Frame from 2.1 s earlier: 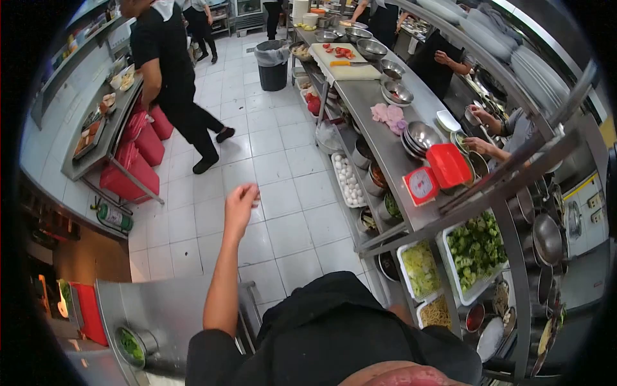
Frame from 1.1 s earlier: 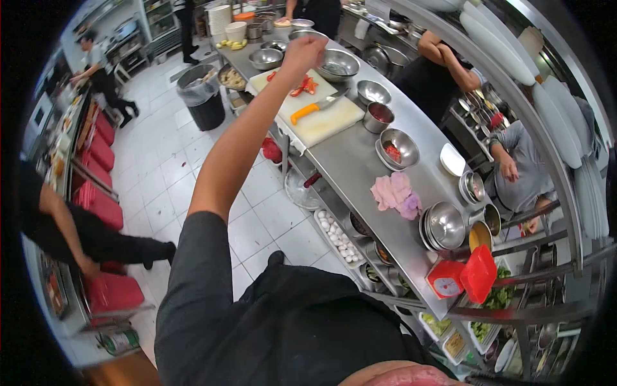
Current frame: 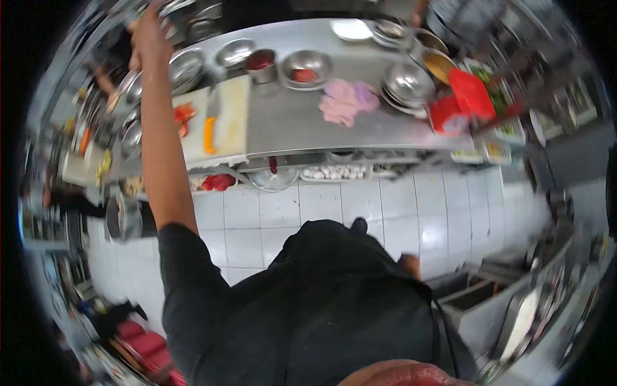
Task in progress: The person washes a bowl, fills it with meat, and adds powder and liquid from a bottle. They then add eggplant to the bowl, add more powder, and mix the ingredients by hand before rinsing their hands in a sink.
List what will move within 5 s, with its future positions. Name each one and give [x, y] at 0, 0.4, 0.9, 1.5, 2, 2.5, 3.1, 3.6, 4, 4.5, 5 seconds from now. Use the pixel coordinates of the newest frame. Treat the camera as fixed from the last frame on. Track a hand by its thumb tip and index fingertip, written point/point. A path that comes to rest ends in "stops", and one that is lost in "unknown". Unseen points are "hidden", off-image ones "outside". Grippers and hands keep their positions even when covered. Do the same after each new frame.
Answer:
steel mixing bowl: [409, 82] [409, 82] [409, 83] [390, 181] [362, 219] [351, 216] [357, 217] [334, 234] [345, 194] [348, 170] [350, 168]
steel pot of eggplant strips: [385, 165] [385, 165] [385, 165] [385, 165] [385, 165] [385, 165] [394, 175] [402, 172] [373, 118] stops
left hand: [160, 5]/[166, 7] [394, 79]/[386, 76] [389, 68]/[383, 65] [370, 191]/[364, 188] [353, 231]/[350, 232] [351, 228]/[348, 230] [357, 232]/[355, 233] [338, 258]/[334, 260] [344, 222]/[340, 225] [341, 196]/[335, 197] [337, 190]/[331, 191]
right hand: [398, 260]/[401, 259] [417, 231]/[415, 231] [438, 153]/[434, 149] [381, 207]/[377, 207] [402, 223]/[401, 220] [385, 170]/[387, 174] [401, 181]/[402, 182] [428, 172]/[426, 171] [398, 121]/[397, 117] [364, 133]/[356, 103] [366, 130]/[359, 109]

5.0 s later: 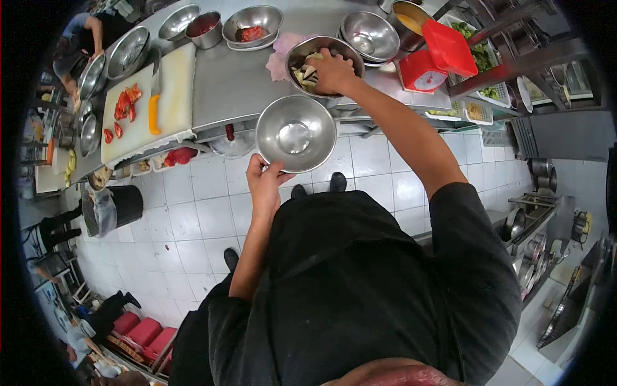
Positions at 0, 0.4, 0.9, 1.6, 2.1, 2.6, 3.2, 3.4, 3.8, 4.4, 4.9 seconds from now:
steel mixing bowl: [296, 133] [295, 134] [297, 134] [297, 135] [299, 135] [299, 139] [299, 142] [301, 144] [301, 151] [319, 105] [472, 40]
handful of eggplant strips: [312, 69] [318, 53] [281, 138] [293, 137] [295, 138] [297, 149] hidden hidden hidden hidden hidden
handful of eggplant strips: hidden hidden hidden hidden [327, 57] [282, 125] [286, 134] [289, 134] [290, 138] [305, 89] hidden
left hand: [280, 161]/[273, 162] [278, 161]/[271, 161] [280, 160]/[274, 159] [283, 159]/[276, 159] [284, 160]/[278, 159] [285, 161]/[277, 162] [282, 167]/[275, 166] [282, 170]/[276, 168] [280, 177]/[274, 175] [292, 137]/[281, 136] [382, 128]/[375, 119]
right hand: [318, 86]/[310, 64] [323, 69]/[320, 46] [291, 145]/[281, 115] [321, 82]/[309, 59] [330, 72]/[322, 59] [308, 139]/[283, 116] [304, 110]/[299, 99] [317, 70]/[314, 62] [322, 61]/[332, 46] [371, 96]/[374, 97] [487, 64]/[486, 64]

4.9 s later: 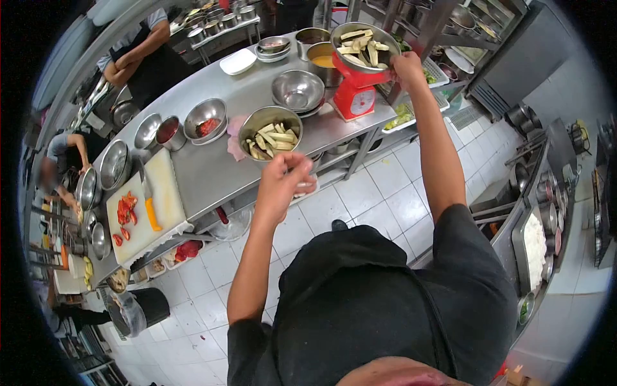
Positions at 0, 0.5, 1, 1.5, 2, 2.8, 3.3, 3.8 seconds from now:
steel mixing bowl: [365, 48] [367, 59] [367, 59] [367, 59] [367, 59] hidden hidden [357, 61]
left hand: [307, 163]/[303, 159] [265, 270]/[263, 273] [263, 295]/[261, 297] [262, 281]/[260, 283] [268, 292]/[264, 289] unknown
right hand: [389, 59]/[389, 60] [314, 96]/[318, 79] [269, 166]/[255, 140] [266, 148]/[264, 141] [268, 138]/[268, 132] unknown

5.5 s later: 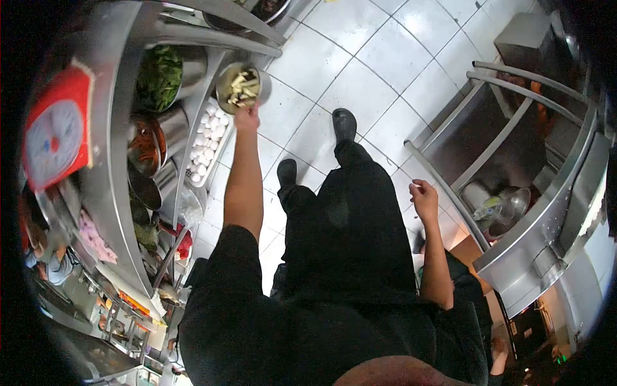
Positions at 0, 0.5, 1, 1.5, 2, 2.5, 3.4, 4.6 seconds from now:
steel pot of eggplant strips: [241, 88] [230, 77] [230, 77] [230, 77] [230, 77] [230, 77] hidden hidden
left hand: [255, 106]/[251, 105] [266, 109]/[267, 108] [229, 236]/[228, 238] [83, 313]/[82, 300] unknown
right hand: [411, 184]/[413, 181] [401, 169]/[403, 163] unknown

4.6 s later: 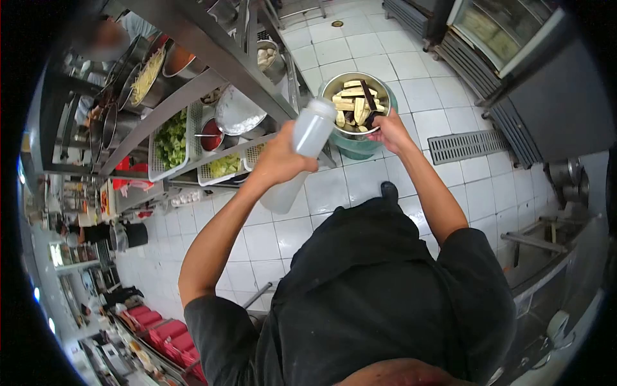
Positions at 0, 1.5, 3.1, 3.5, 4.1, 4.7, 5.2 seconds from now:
steel mixing bowl: [356, 104] [376, 85] hidden [383, 121] [379, 87] [377, 65] [388, 67]
translucent white squeeze bottle: [300, 154] [352, 109] hidden hidden hidden hidden hidden
left hand: [313, 166]/[299, 130] [368, 114]/[348, 89] unknown
right hand: [374, 123]/[373, 105] [394, 98]/[388, 86] unknown

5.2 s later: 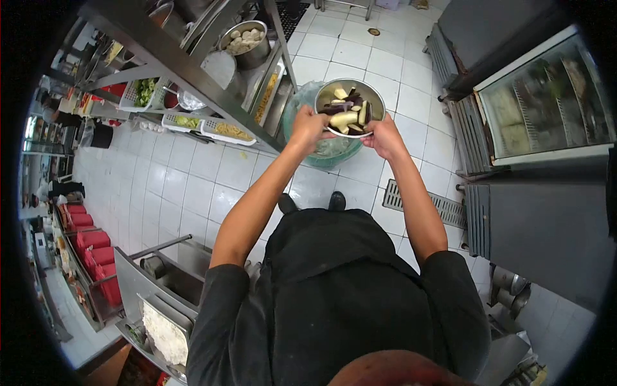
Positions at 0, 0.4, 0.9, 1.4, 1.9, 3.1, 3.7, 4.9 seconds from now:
steel mixing bowl: [349, 108] [349, 111] [356, 76] [365, 102] [404, 157] [419, 195] [408, 170] [416, 137]
single eggplant strip: hidden [343, 153] hidden hidden hidden [345, 172] [411, 169] hidden
left hand: [327, 118]/[318, 114] [330, 122]/[320, 118] [328, 98]/[320, 91] [343, 117]/[336, 110] [355, 165]/[351, 163] [349, 174]/[345, 173] [411, 169]/[410, 163] [397, 152]/[387, 138]
right hand: [369, 125]/[370, 108] [368, 125]/[367, 111] [372, 102]/[374, 85] [380, 123]/[381, 110] [406, 177]/[410, 171] [417, 201]/[420, 201] [413, 186]/[415, 180] [425, 158]/[426, 143]

